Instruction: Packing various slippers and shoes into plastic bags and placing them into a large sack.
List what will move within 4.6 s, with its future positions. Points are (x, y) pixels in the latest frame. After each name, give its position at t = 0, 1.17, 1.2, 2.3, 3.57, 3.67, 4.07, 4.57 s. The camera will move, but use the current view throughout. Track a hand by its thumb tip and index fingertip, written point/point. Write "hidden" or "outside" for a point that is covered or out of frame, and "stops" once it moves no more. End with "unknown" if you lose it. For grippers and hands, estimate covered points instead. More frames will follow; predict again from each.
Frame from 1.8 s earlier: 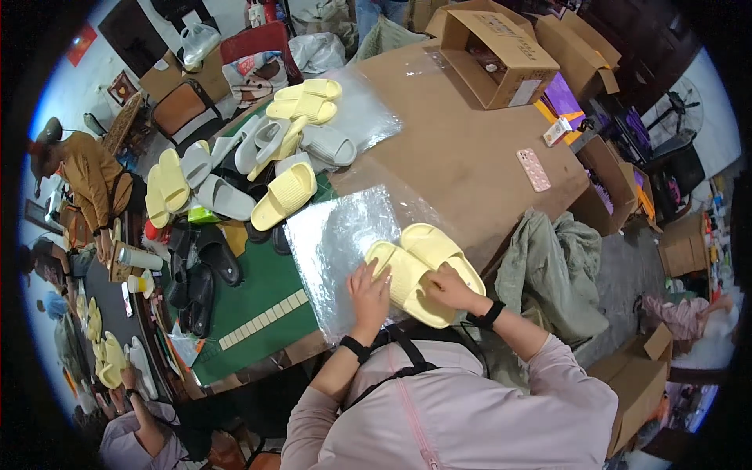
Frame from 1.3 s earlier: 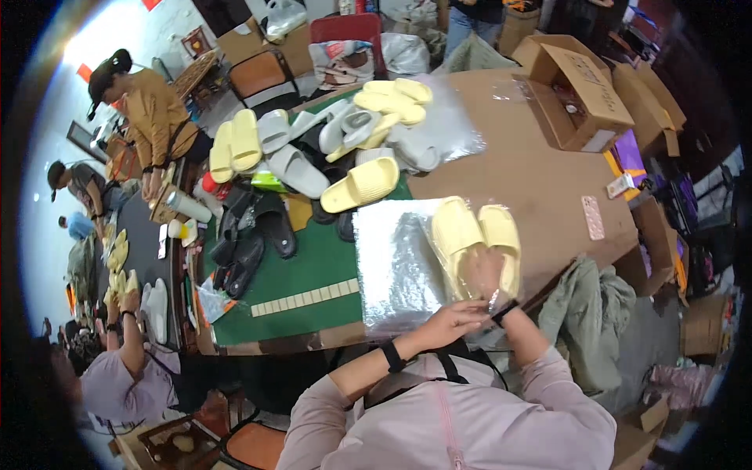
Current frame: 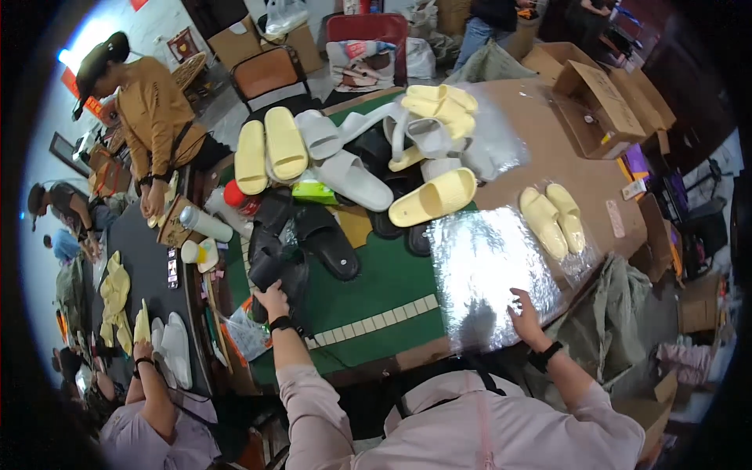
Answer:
pair of black slippers: (277, 273) (496, 273) (494, 273) (537, 320) (554, 209) stops
clear plastic bag: hidden (476, 281) (474, 282) (512, 301) (564, 217) stops
bundle of clear plastic bags: hidden hidden hidden hidden (258, 328) (242, 330) (288, 294) (488, 262)
left hand: (279, 282)/(257, 284) (478, 326)/(475, 315) (479, 331)/(477, 320) (504, 304)/(507, 296) (321, 364)/(304, 354) (307, 358)/(294, 350) (332, 348)/(316, 333) (451, 307)/(456, 303)
right hand: (509, 308)/(512, 291) (487, 291)/(487, 285) (482, 289)/(482, 283) (541, 324)/(537, 317) (523, 252)/(537, 229) (510, 251)/(532, 228) (519, 277)/(528, 263) (493, 312)/(492, 310)

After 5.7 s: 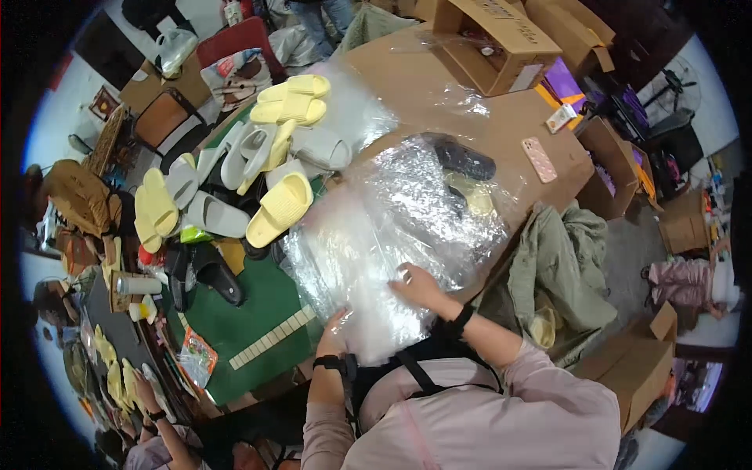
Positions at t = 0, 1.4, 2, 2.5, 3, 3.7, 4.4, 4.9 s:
bundle of clear plastic bags: (370, 258) (337, 286) (332, 283) (323, 283) (307, 291) (320, 339) (356, 266) (348, 261)
left hand: (344, 314)/(350, 312) (323, 347)/(321, 337) (316, 335)/(320, 333) (302, 343)/(310, 337) (291, 326)/(287, 317) (301, 280)/(317, 262) (377, 333)/(372, 297) (383, 332)/(378, 297)
right hand: (388, 281)/(398, 279) (335, 297)/(340, 295) (378, 280)/(407, 265) (306, 281)/(304, 273) (309, 303)/(314, 276) (396, 330)/(399, 312) (409, 213)/(426, 206) (419, 125)/(426, 123)

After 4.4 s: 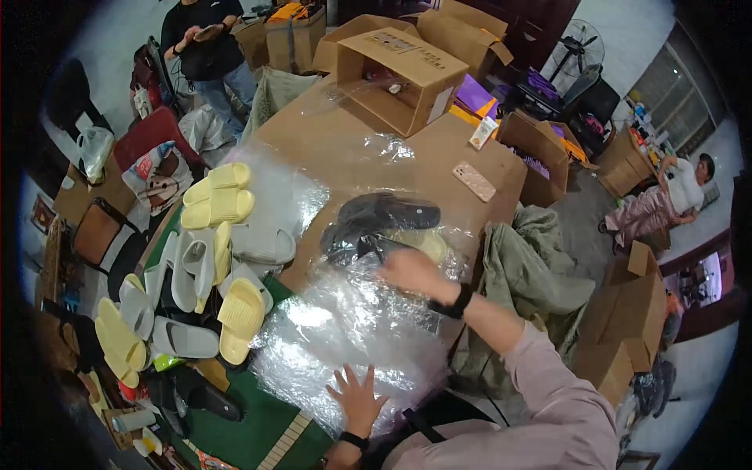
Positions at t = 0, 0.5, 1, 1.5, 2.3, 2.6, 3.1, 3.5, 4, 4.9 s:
bundle of clear plastic bags: (350, 347) (339, 343) (323, 408) (342, 380) (343, 386) (351, 383) (343, 369) (347, 378) stops
loose clear plastic bag: (382, 150) (381, 162) (420, 322) (354, 349) hidden hidden hidden hidden hidden hidden
pair of yellow slippers: (240, 315) (240, 315) (240, 315) (240, 315) (240, 315) (240, 315) (240, 315) (237, 320) (280, 386) (365, 338)
left hand: (388, 396)/(371, 365) (393, 392)/(376, 363) (435, 416)/(433, 419) (350, 382)/(344, 371) (416, 413)/(421, 386) (418, 427)/(426, 401) (375, 394)/(351, 381) (247, 309)/(229, 312) (296, 417)/(265, 408) (339, 371)/(330, 368)
right hand: (382, 279)/(395, 265) (364, 184)/(369, 180) (450, 379)/(444, 377) (362, 355)/(344, 345) (339, 387)/(320, 379) (330, 395)/(324, 386) (367, 377)/(359, 353) (368, 397)/(347, 381) (372, 394)/(351, 378) (396, 323)/(395, 321)

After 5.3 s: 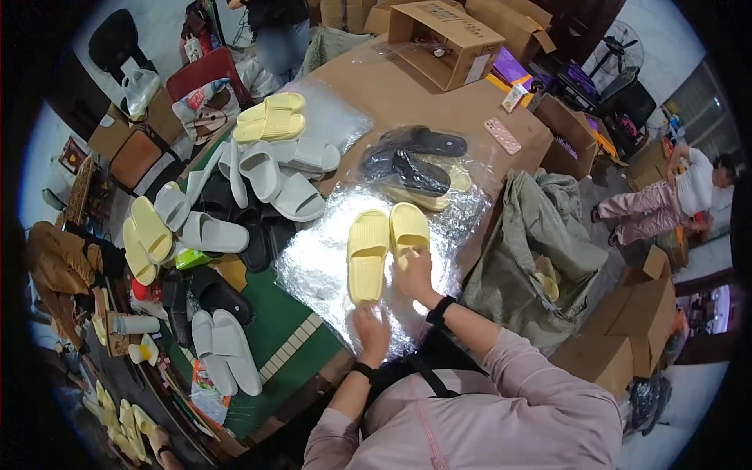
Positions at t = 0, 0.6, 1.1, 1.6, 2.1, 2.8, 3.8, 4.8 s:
pair of yellow slippers: (388, 247) (457, 314) (447, 340) (403, 287) (437, 134) (424, 113) stops
clear plastic bag: hidden (369, 282) (380, 287) (402, 301) (434, 145) (438, 119) stops
pair of light gray slippers: (226, 351) (226, 351) (226, 351) (226, 351) (226, 351) (226, 335) (395, 265) (456, 318)
left hand: (389, 315)/(380, 304) (380, 323)/(380, 314) (372, 308)/(370, 307) (447, 348)/(447, 347) (338, 300)/(321, 291) (217, 351)/(206, 349) (393, 269)/(387, 268) (387, 324)/(381, 311)
right hand: (394, 265)/(401, 253) (468, 311)/(455, 298) (450, 338)/(439, 334) (410, 307)/(405, 295) (441, 149)/(434, 143) (389, 284)/(402, 249) (414, 340)/(413, 331) (468, 314)/(460, 313)

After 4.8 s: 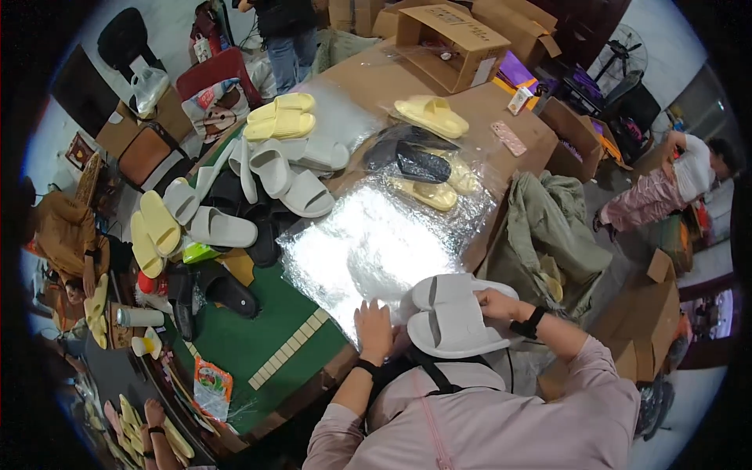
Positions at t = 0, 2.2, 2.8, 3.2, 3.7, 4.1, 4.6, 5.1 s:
pair of light gray slippers: (461, 315) (410, 170) (433, 111) stops
clear plastic bag: (394, 288) (418, 195) (443, 121) stops
pair of light gray slippers: (262, 168) (262, 168) (262, 168) (263, 165) (277, 159) (366, 255) (366, 260) (357, 257)
left hand: (391, 322)/(386, 309) (414, 295)/(401, 274) (274, 205)/(251, 208) (256, 197)/(241, 199) (265, 197)/(259, 206) (390, 278)/(374, 261) (388, 310)/(383, 298) (400, 328)/(397, 316)
right hand: (472, 312)/(464, 310) (428, 197)/(427, 182) (452, 168)/(450, 157) (393, 305)/(379, 292) (405, 300)/(388, 286) (399, 294)/(388, 284) (399, 278)/(394, 269) (360, 270)/(358, 261)

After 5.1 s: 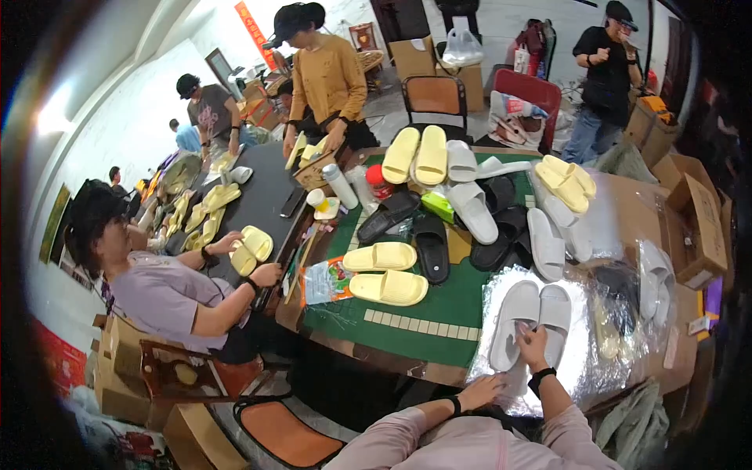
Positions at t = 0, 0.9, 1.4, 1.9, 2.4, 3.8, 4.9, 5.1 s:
pair of light gray slippers: (531, 325) (553, 404) (522, 424) (546, 412) (548, 335) (674, 274) (657, 288) (657, 288)
clear plastic bag: hidden (521, 351) (538, 357) (547, 375) (552, 345) (676, 293) (655, 302) (655, 302)
left hand: (493, 396)/(502, 386) (495, 373)/(502, 368) (518, 367)/(523, 360) (531, 392)/(541, 379) (539, 388)/(553, 376) (517, 368)/(524, 363) (495, 396)/(503, 393) (496, 371)/(499, 372)
right hand: (521, 335)/(526, 328) (562, 412)/(558, 408) (529, 432)/(522, 428) (540, 410)/(542, 406) (534, 349)/(539, 341) (667, 303)/(669, 287) (525, 358)/(535, 357) (508, 354)/(525, 351)

